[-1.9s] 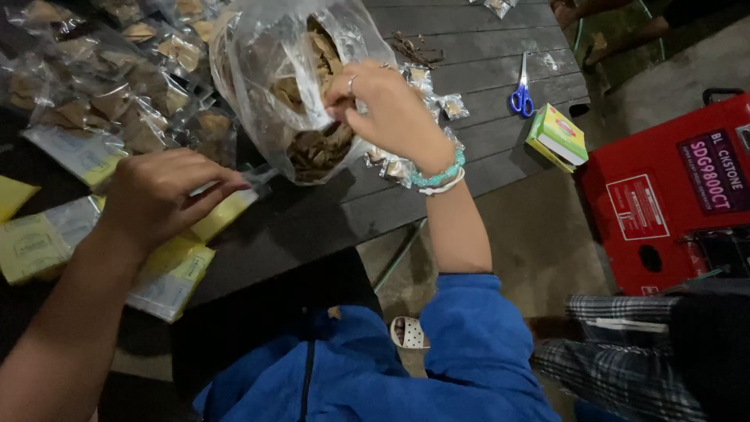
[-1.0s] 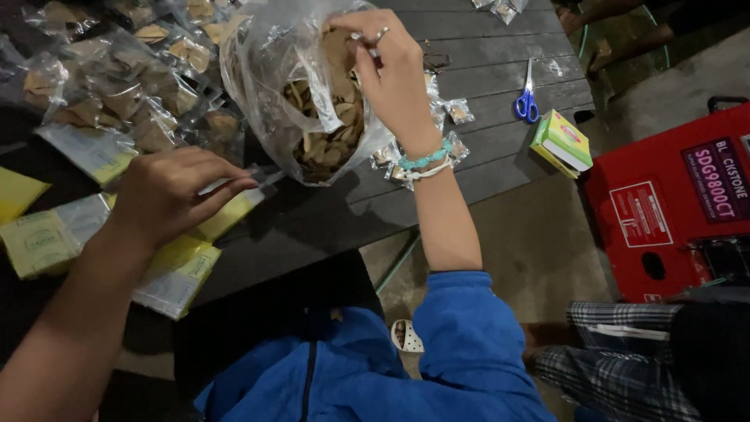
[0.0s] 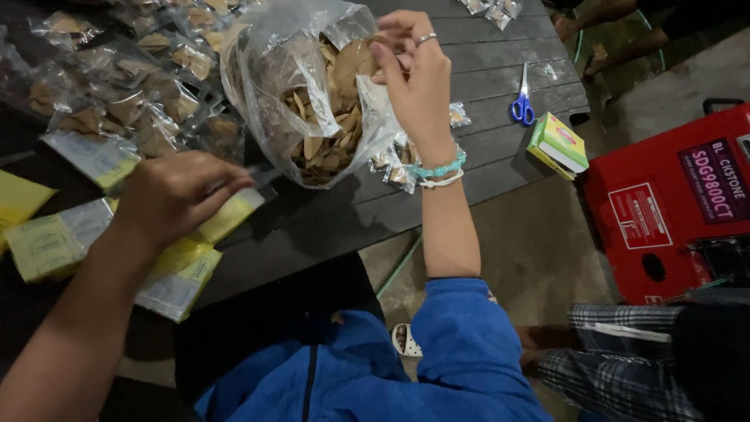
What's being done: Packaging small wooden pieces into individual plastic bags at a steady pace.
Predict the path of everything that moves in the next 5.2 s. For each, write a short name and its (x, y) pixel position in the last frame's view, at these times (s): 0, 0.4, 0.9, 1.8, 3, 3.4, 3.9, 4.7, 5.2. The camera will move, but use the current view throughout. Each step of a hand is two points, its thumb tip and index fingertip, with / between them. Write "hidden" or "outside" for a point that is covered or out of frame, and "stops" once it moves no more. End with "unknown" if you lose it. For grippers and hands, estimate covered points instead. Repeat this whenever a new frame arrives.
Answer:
small clear plastic sachet: (261, 178) (210, 154) (150, 155) (151, 151) (158, 147) (155, 153) hidden hidden hidden
dried brown bay leaf: (355, 64) (299, 82) (182, 134) (185, 123) (185, 119) (183, 119) (175, 121) (165, 116) (170, 110)
dried brown bay leaf: hidden hidden hidden hidden (341, 66) (319, 91) (191, 128) (183, 131) (176, 116)
left hand: (247, 191)/(242, 179) (184, 150)/(209, 132) (183, 130)/(183, 128) (192, 125)/(182, 143) (193, 123)/(172, 155) (177, 124)/(176, 152) (162, 120)/(173, 156) (165, 120)/(182, 141) (179, 123)/(177, 168)
right hand: (373, 44)/(382, 26) (386, 160)/(309, 128) (216, 171)/(207, 171) (351, 77)/(344, 53) (351, 46)/(345, 49) (333, 68)/(333, 60) (185, 104)/(181, 95) (192, 153)/(176, 119) (195, 155)/(184, 148)

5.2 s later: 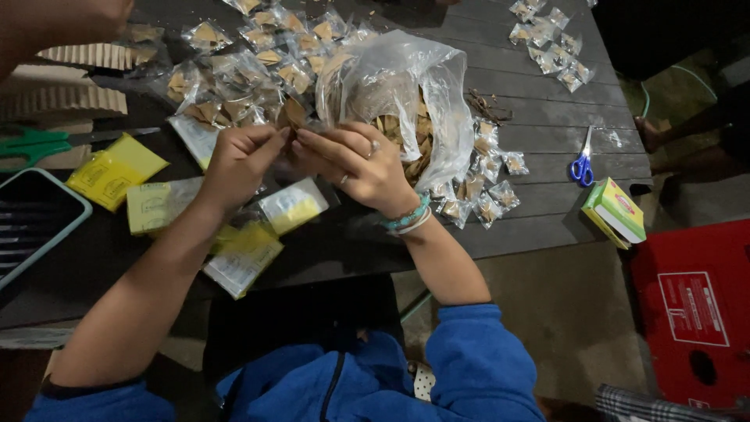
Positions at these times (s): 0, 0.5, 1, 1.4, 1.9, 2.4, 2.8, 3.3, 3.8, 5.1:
dried brown bay leaf: (294, 120) (291, 122) (293, 124) (303, 132) (311, 136) (311, 145) (308, 143) (309, 143) (305, 141) (311, 134)
left hand: (294, 131)/(282, 167) (295, 136)/(286, 164) (299, 135)/(292, 166) (300, 139)/(300, 161) (311, 158)/(311, 148) (307, 161)/(308, 152) (305, 153)/(301, 150) (307, 152)/(296, 167) (300, 149)/(289, 180) (300, 153)/(304, 138)
right hand: (309, 160)/(300, 153) (309, 159)/(298, 146) (309, 167)/(298, 160) (311, 153)/(307, 152) (314, 148)/(319, 140) (316, 152)/(326, 138) (310, 147)/(312, 131) (313, 151)/(316, 137) (318, 153)/(312, 145) (317, 139)/(318, 131)

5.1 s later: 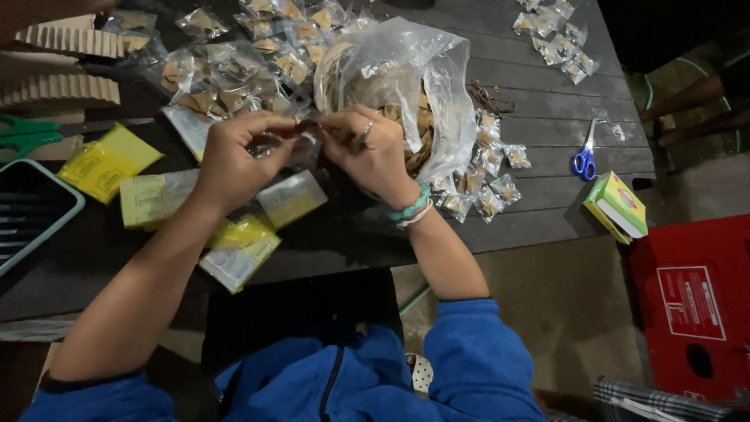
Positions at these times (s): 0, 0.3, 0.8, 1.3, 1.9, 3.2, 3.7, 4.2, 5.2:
small clear plastic sachet: (291, 150) (290, 150) (327, 155) (364, 161) (299, 142) (292, 134) (297, 137) (294, 134) (296, 144)
dried brown bay leaf: (308, 125) (304, 127) (348, 143) (388, 151) (334, 128) (311, 130) (306, 135) (297, 134) (296, 144)
left hand: (297, 145)/(300, 130) (301, 135)/(299, 120) (329, 145)/(335, 139) (365, 156)/(375, 142) (300, 134)/(276, 113) (307, 138)/(304, 110) (306, 151)/(311, 114) (314, 142)/(308, 101) (302, 151)/(306, 124)
right hand: (314, 130)/(315, 122) (315, 136)/(312, 127) (344, 148)/(344, 138) (388, 149)/(388, 143) (334, 127)/(334, 122) (312, 138)/(311, 129) (309, 140)/(315, 130) (309, 139)/(305, 131) (316, 128)/(295, 127)

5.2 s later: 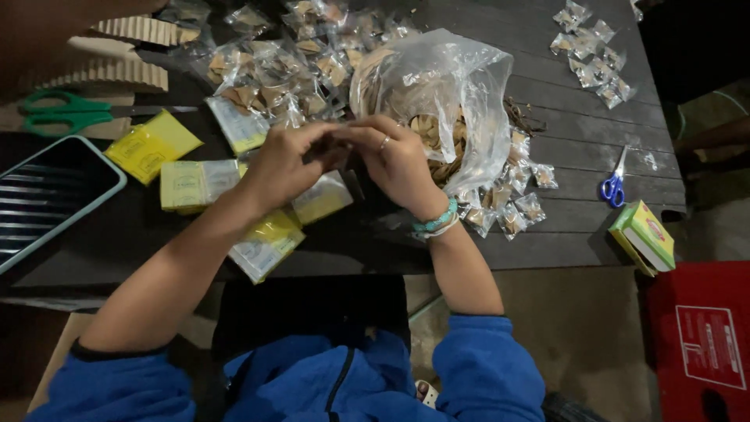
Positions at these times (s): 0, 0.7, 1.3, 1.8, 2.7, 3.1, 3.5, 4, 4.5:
left hand: (340, 158)/(346, 132) (336, 158)/(366, 133) (338, 139)/(343, 120) (338, 143)/(344, 135) (327, 151)/(348, 153) (345, 143)/(349, 130) (337, 134)/(341, 136) (336, 135)/(341, 137) (342, 143)/(339, 142)
right hand: (357, 137)/(337, 135) (347, 141)/(345, 131) (358, 134)/(353, 128) (356, 138)/(356, 133) (353, 146)/(352, 135) (356, 140)/(354, 132) (351, 143)/(351, 137) stops

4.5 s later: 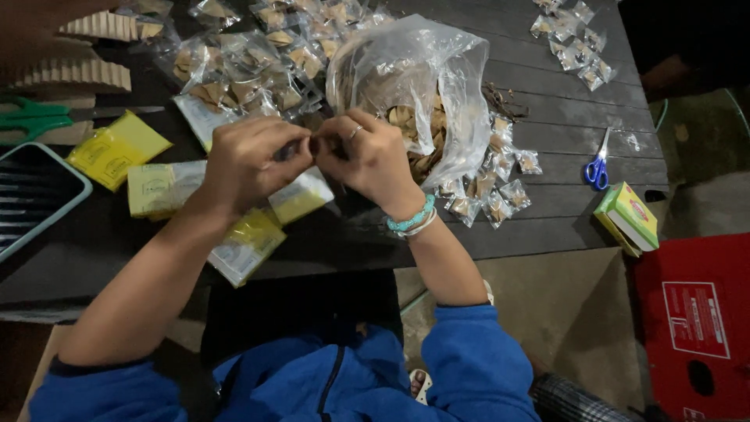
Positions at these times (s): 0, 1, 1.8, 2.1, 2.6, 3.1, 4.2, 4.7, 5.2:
small clear plastic sachet: (312, 150) (312, 144) (316, 144) (309, 137) (311, 149) (310, 147) (316, 139) (309, 137) (367, 184)
dried brown bay leaf: (314, 149) (312, 145) (313, 144) (309, 138) (312, 153) (310, 149) (311, 140) (310, 138) (367, 185)
left hand: (313, 140)/(310, 139) (299, 133)/(298, 136) (305, 139)/(302, 135) (297, 132)/(297, 129) (303, 139)/(303, 139) (300, 134)/(302, 138) (260, 106)/(263, 106) (293, 126)/(295, 130) (364, 170)/(364, 166)
right hand: (317, 143)/(321, 135) (331, 134)/(331, 132) (338, 135)/(335, 129) (328, 132)/(331, 116) (316, 137)/(311, 136) (318, 141)/(316, 136) (342, 125)/(339, 120) (332, 121)/(330, 109) (385, 180)/(385, 166)

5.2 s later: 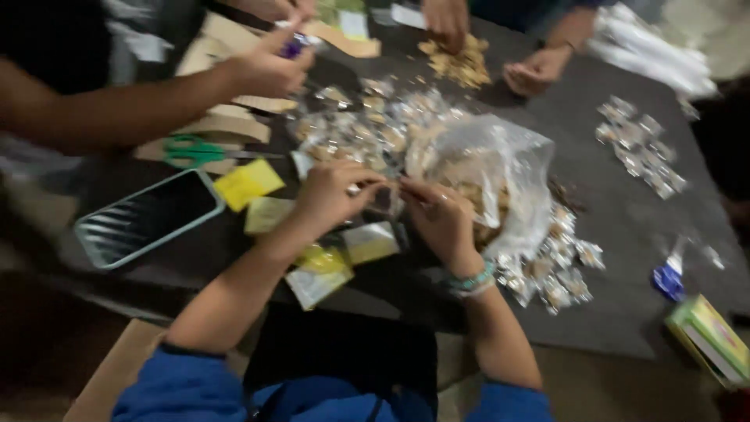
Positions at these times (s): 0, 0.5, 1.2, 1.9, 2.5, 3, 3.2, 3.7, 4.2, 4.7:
large clear plastic bag of dried leaves: (480, 182) (480, 182) (480, 182) (480, 182) (480, 182) (480, 182) (480, 182) (429, 132) (423, 141) (415, 140)
small clear plastic sachet: (384, 197) (394, 176) hidden hidden hidden hidden hidden hidden hidden hidden
small clear plastic sachet: hidden hidden (333, 199) (334, 196) (349, 185) (363, 195) (367, 207) (361, 193) (365, 201) (365, 202)
yellow and clear pack of sachets: (370, 243) (370, 243) (326, 206) (328, 213) stops
left hand: (382, 184)/(382, 180) (379, 165)/(382, 163) (333, 238)/(324, 172) (330, 238)/(332, 180) (345, 195)/(360, 175) (354, 205)/(366, 189) (362, 213)/(367, 203) (356, 195)/(362, 188) (355, 194)/(355, 188) (354, 200)/(352, 188)
right hand: (401, 194)/(402, 180) (412, 271)/(415, 219) (338, 227)/(342, 186) (346, 193)/(341, 187) (356, 185)/(362, 175) (370, 199)/(372, 182) (371, 204)/(380, 183) (451, 138)/(442, 132) (423, 108)/(428, 118) (422, 130)/(412, 131)

